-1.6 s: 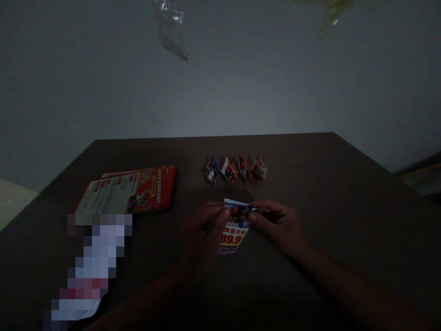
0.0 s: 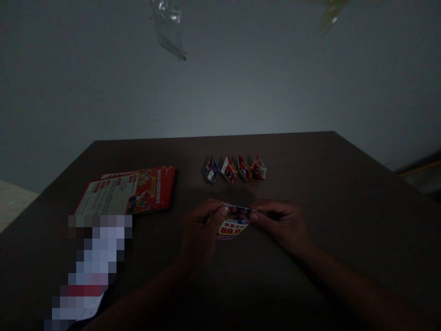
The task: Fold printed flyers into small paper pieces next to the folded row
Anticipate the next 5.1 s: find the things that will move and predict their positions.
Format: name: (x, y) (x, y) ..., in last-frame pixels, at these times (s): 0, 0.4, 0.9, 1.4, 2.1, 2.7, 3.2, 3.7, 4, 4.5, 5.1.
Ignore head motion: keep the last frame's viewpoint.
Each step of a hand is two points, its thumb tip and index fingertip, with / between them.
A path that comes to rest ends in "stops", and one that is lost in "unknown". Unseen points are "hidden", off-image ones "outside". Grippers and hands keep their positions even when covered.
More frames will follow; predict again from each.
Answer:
purple and blue printed flyer: (233, 222) (231, 224) (232, 221) (230, 224) (231, 228) (230, 228) (231, 226) (243, 236) (250, 238) (248, 260) (233, 229)
left hand: (226, 209)/(231, 211) (225, 209)/(231, 210) (226, 209)/(229, 211) (223, 207)/(227, 209) (225, 210)/(230, 211) (224, 209)/(228, 211) (224, 209)/(227, 211) (228, 212)/(229, 217) (233, 214)/(233, 218) (242, 217)/(243, 222) (225, 199)/(224, 205)
right hand: (251, 218)/(250, 214) (251, 219)/(252, 213) (253, 219)/(254, 216) (252, 218)/(254, 212) (255, 215)/(253, 211) (254, 216)/(253, 212) (254, 217)/(252, 214) (257, 209)/(257, 210) (254, 208)/(256, 213) (242, 223)/(245, 228) (243, 221)/(245, 225)

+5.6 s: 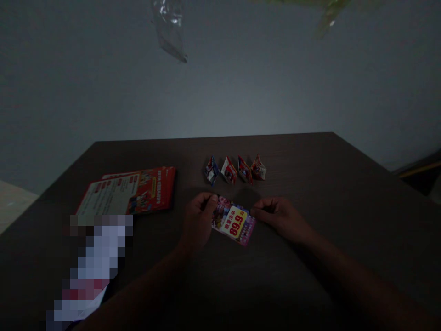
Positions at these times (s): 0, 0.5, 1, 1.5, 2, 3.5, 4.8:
purple and blue printed flyer: (232, 221) (232, 219) (240, 212) (245, 214) (239, 208) (236, 203) (241, 202)
left hand: (220, 196)/(219, 202) (218, 195)/(219, 200) (212, 199)/(215, 190) (223, 210)/(229, 202) (223, 206)/(222, 208) (224, 207)/(224, 201) (236, 230)/(242, 218)
right hand: (249, 212)/(251, 218) (249, 207)/(254, 218) (258, 197)/(262, 209) (258, 199)/(262, 206) (270, 193)/(271, 195) (245, 230)/(240, 224) (246, 209)/(247, 218)

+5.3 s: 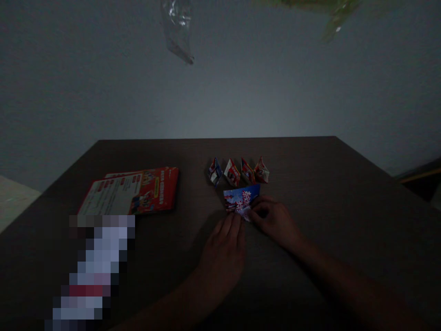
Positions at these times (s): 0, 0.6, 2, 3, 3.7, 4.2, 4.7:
left hand: (241, 241)/(244, 222) (243, 244)/(246, 224) (225, 215)/(223, 216) (244, 243)/(242, 223) (245, 242)/(239, 221) stops

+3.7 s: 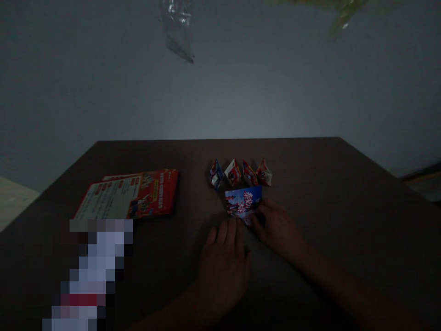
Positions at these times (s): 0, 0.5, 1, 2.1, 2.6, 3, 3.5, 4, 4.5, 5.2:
left hand: (248, 249)/(242, 225) (248, 248)/(243, 224) (248, 248)/(242, 223) (249, 248)/(243, 223) (248, 248)/(242, 223) (248, 248)/(242, 223) (248, 248)/(241, 223) (249, 247)/(236, 220) (250, 247)/(235, 219) (250, 246)/(238, 219)

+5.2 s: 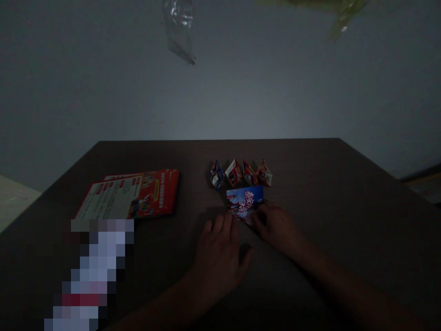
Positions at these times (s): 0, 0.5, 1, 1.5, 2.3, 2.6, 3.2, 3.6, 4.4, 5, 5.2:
purple and blue printed flyer: (245, 203) (244, 203) (245, 203) (245, 203) (246, 204) (246, 204) (245, 203) (246, 203) (247, 208) (251, 210) (250, 211)
left hand: (250, 246)/(238, 219) (249, 247)/(238, 221) (249, 245)/(237, 220) (248, 245)/(237, 221) (246, 248)/(241, 222) (246, 248)/(243, 223) (247, 249)/(252, 230) (248, 250)/(242, 222) (248, 251)/(241, 223) (245, 243)/(242, 224) (237, 226)/(236, 224)
right hand: (253, 214)/(256, 220) (253, 214)/(256, 219) (253, 215)/(255, 219) (253, 214)/(255, 219) (254, 214)/(256, 219) (254, 214)/(256, 220) (252, 215)/(257, 220) (248, 220)/(258, 221) (267, 232)/(271, 229) (264, 209)/(262, 205) (263, 209)/(265, 212)

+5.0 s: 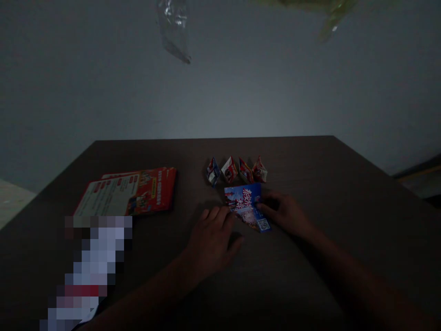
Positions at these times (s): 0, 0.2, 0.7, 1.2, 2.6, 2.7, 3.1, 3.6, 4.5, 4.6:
purple and blue printed flyer: (247, 206) (246, 207) (240, 217) (250, 233) (246, 214) (246, 213) (243, 210) stops
left hand: (241, 237)/(238, 219) (233, 221)/(232, 220) (222, 217)/(227, 207) (225, 219)/(233, 218) (230, 223)/(225, 226) (230, 223)/(226, 225) (230, 219)/(225, 223) stops
right hand: (260, 205)/(257, 201) (259, 204)/(260, 207) (264, 215)/(259, 214) (259, 223)/(250, 217) (256, 224)/(251, 217) (255, 223)/(251, 215) (252, 218)/(253, 218) stops

